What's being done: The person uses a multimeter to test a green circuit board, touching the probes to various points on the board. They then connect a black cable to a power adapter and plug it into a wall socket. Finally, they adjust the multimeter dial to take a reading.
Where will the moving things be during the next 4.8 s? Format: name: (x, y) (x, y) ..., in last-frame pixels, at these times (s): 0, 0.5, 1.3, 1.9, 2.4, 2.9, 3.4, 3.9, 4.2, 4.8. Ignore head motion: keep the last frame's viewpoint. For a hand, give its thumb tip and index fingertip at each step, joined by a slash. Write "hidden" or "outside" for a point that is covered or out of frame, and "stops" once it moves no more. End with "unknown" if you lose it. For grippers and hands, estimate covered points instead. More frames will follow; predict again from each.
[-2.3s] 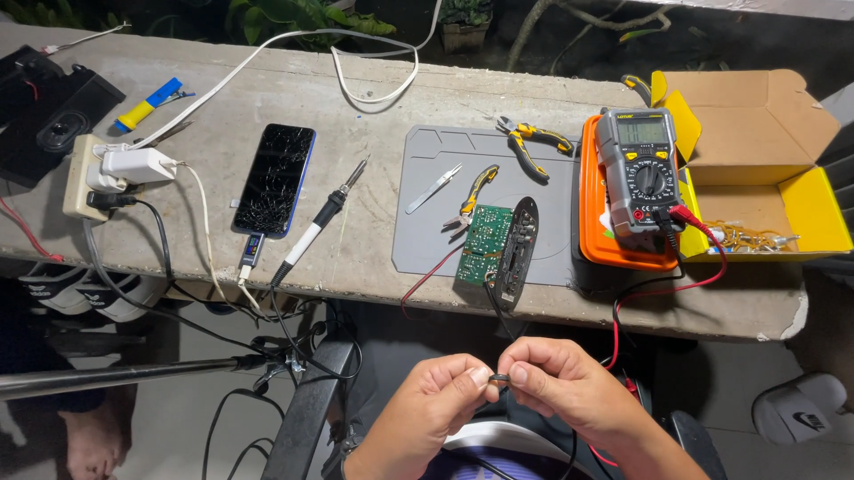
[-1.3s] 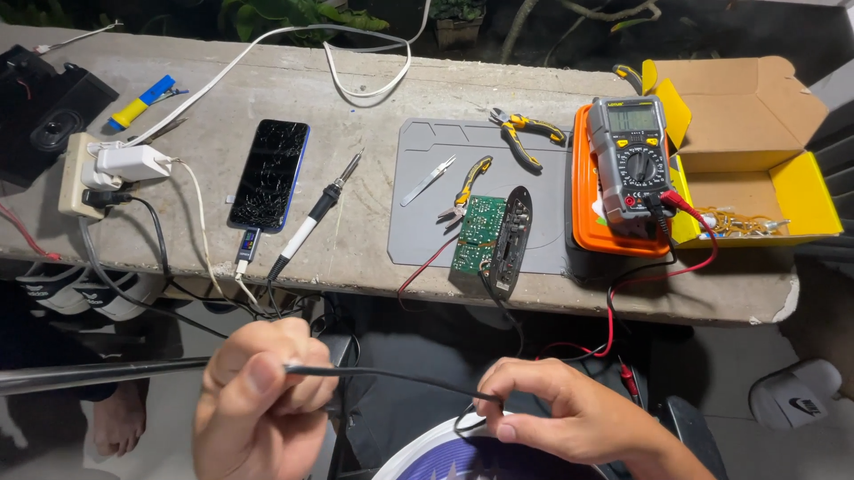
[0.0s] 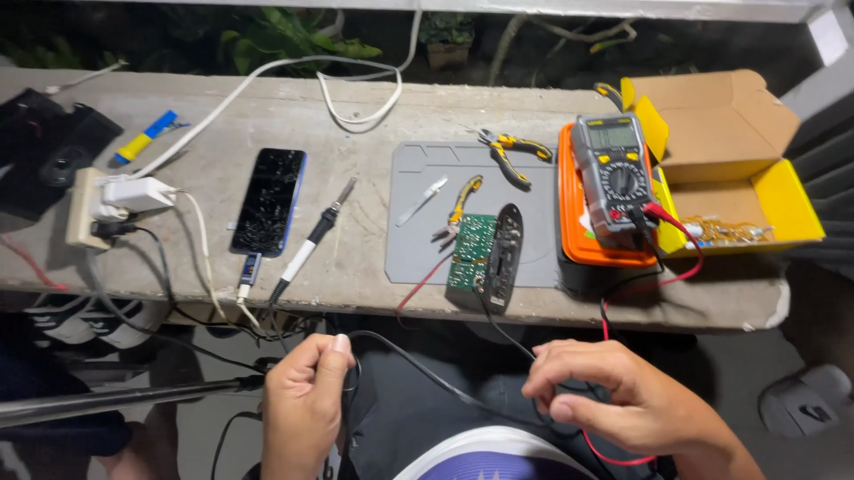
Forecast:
black power cable with plug: (434, 379) (433, 360) (455, 388) (470, 398) (471, 394) (423, 412) (460, 388) (486, 374) (469, 315) (497, 306)
green circuit board with black panel: (483, 255) (483, 255) (483, 255) (483, 255) (483, 255) (483, 255) (483, 255) (483, 255) (483, 255) (501, 255)
left hand: (341, 340)/(348, 372) (378, 352)/(374, 395) (418, 378)/(428, 357) (451, 401)/(445, 393) (427, 388)/(421, 383) (372, 396)/(384, 362) (448, 410)/(442, 397) (459, 388)/(437, 407) (449, 377)/(442, 373) (493, 316)/(490, 321)
right hand: (551, 406)/(532, 403) (500, 431)/(469, 390) (499, 414)/(482, 408) (503, 408)/(485, 391) (520, 420)/(515, 410) (505, 407)/(477, 398) (487, 381)/(463, 369) (507, 313)/(493, 283) (488, 299)/(480, 262) (527, 310)/(524, 274)

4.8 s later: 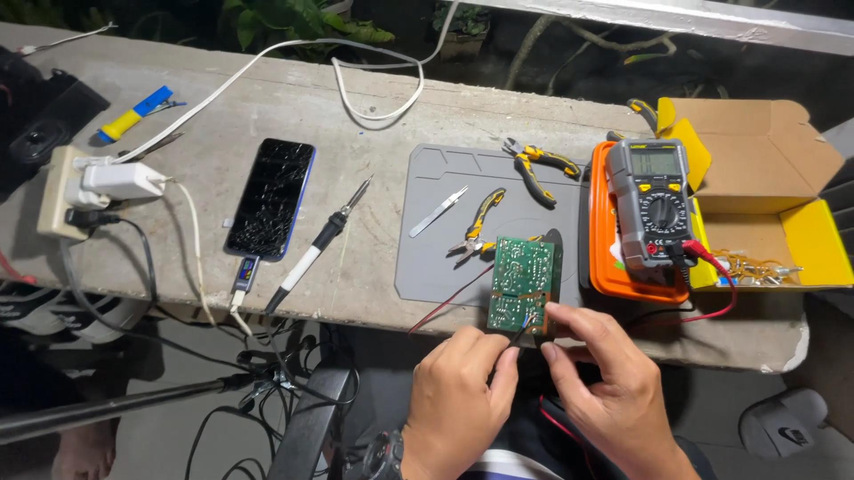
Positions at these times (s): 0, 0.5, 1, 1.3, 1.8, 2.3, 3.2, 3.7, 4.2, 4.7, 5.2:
black power cable with plug: (515, 340) (523, 339) (516, 339) (513, 336) (506, 330) (497, 337) (495, 324) hidden hidden hidden (519, 344)
green circuit board with black panel: (523, 285) (531, 288) (527, 286) (525, 285) (517, 277) (518, 268) (528, 292) stops
gray digital multimeter: (653, 203) (653, 203) (653, 203) (653, 203) (653, 203) (653, 203) (653, 203) (653, 203) (655, 183) (649, 179) (645, 188)
red test lead: (701, 317) (701, 317) (701, 317) (701, 317) (701, 317) (701, 317) (645, 346) (662, 350) (689, 351) (702, 324) (692, 323)
left hand: (511, 352)/(506, 355) (514, 349)/(503, 362) (511, 346)/(499, 357) (505, 347)/(502, 356) (500, 344)/(499, 340) (515, 346)/(509, 329) (489, 332)/(485, 310) (614, 308)/(630, 291) (666, 239)/(683, 250) (652, 237)/(666, 253) (653, 231)/(666, 255)
right hand: (549, 349)/(549, 310) (552, 353)/(557, 316) (547, 352)/(552, 314) (545, 351)/(548, 313) (536, 338)/(537, 300) (537, 326)/(534, 288) (711, 270)/(703, 239) (697, 249)/(698, 229) (710, 249)/(713, 225) (718, 243)/(723, 232) (747, 228)/(756, 212)

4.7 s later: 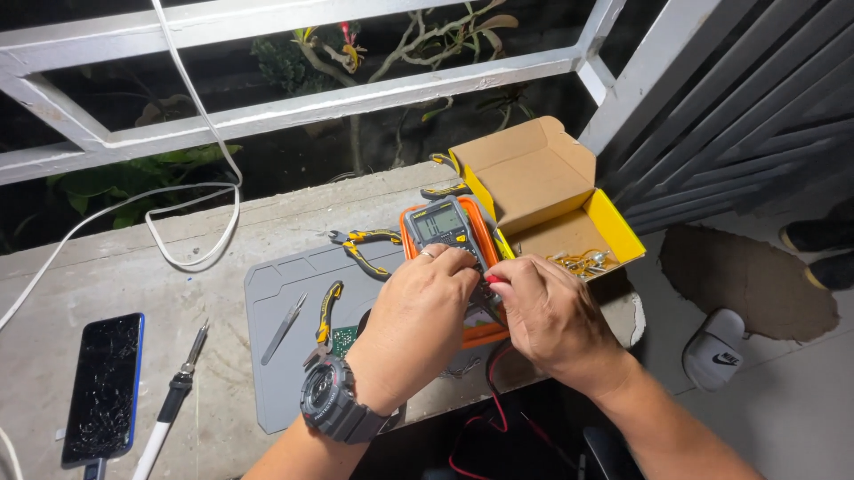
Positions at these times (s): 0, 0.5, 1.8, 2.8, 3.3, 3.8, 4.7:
black power cable with plug: hidden (354, 455) (354, 455) outside outside outside outside
gray digital multimeter: (444, 235) (448, 241) (455, 259) stops
red test lead: (492, 373) (532, 344) (534, 353) outside stops
black test lead: (494, 353) (494, 353) (523, 353) outside stops
left hand: (450, 294)/(465, 305) (450, 288)/(471, 303) (461, 301)/(466, 255) outside outside outside outside
right hand: (497, 284)/(494, 275) (546, 241)/(552, 222) (551, 264)/(557, 261) outside (310, 451)/(308, 444) outside/(378, 461) outside

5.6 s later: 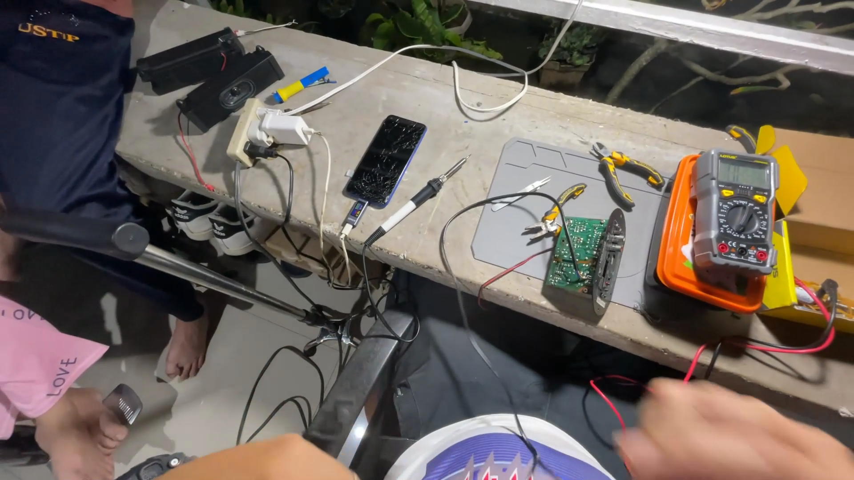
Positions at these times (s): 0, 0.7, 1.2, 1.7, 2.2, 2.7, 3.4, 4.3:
black power cable with plug: (474, 340) (382, 361) (390, 271) (381, 270) (357, 245) (380, 273) (377, 279) (384, 278)
right hand: (620, 451)/(581, 432) (331, 305)/(320, 303) (355, 205)/(357, 201) (318, 184)/(320, 177) (289, 165)/(312, 171) (285, 162)/(285, 154) (283, 161)/(281, 148) (285, 162)/(274, 150)

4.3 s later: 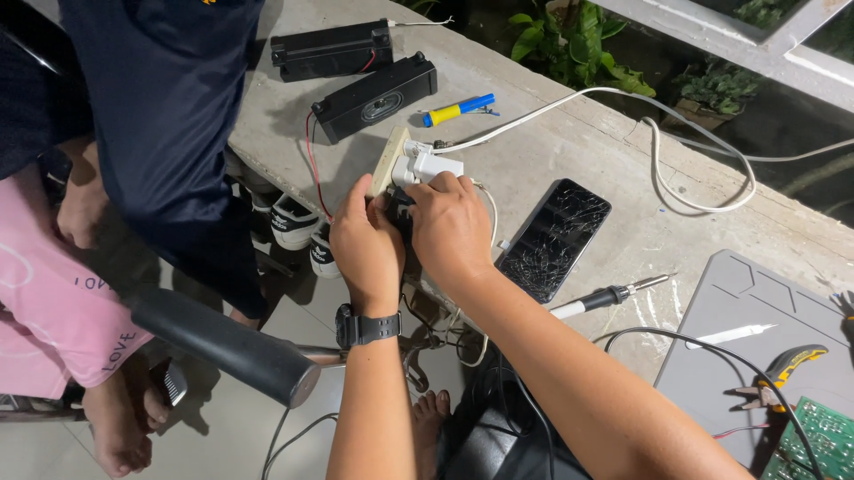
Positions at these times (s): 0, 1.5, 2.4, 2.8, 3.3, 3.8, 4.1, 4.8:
black power cable with plug: (527, 397) (626, 330) (631, 393) stops
left hand: (374, 202)/(367, 178) (378, 212)/(370, 179) (689, 420)/(716, 410) outside outside outside outside outside
right hand: (420, 208)/(408, 188) (401, 207)/(413, 204) outside outside outside outside outside outside

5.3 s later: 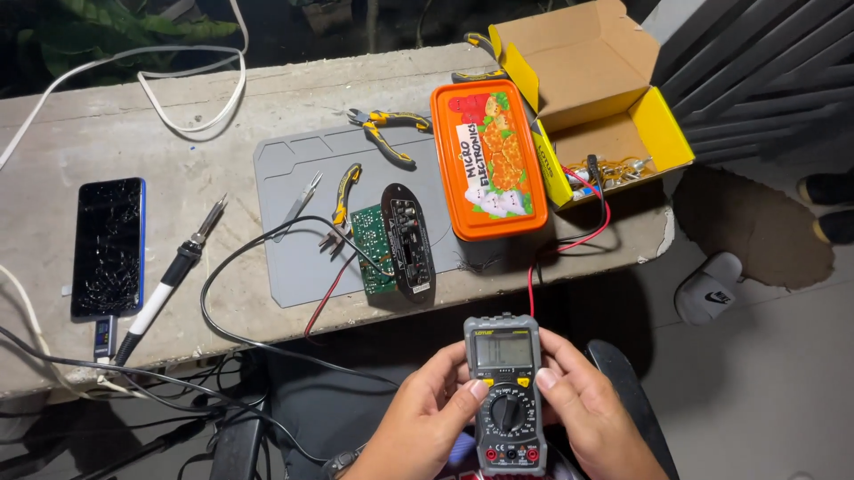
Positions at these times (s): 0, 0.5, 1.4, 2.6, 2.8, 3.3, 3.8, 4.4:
left hand: (486, 385)/(496, 344) (488, 412)/(489, 350) (490, 430)/(492, 347) (493, 456)/(492, 343) (493, 455)/(488, 342) (493, 450)/(490, 345) (489, 453)/(485, 342) (497, 455)/(487, 340)
right hand: (539, 369)/(513, 328) (534, 375)/(511, 334) (534, 373)/(509, 334) (536, 370)/(510, 333) (537, 372)/(514, 333) (548, 406)/(538, 399) (549, 421)/(537, 418) (566, 395)/(548, 374)

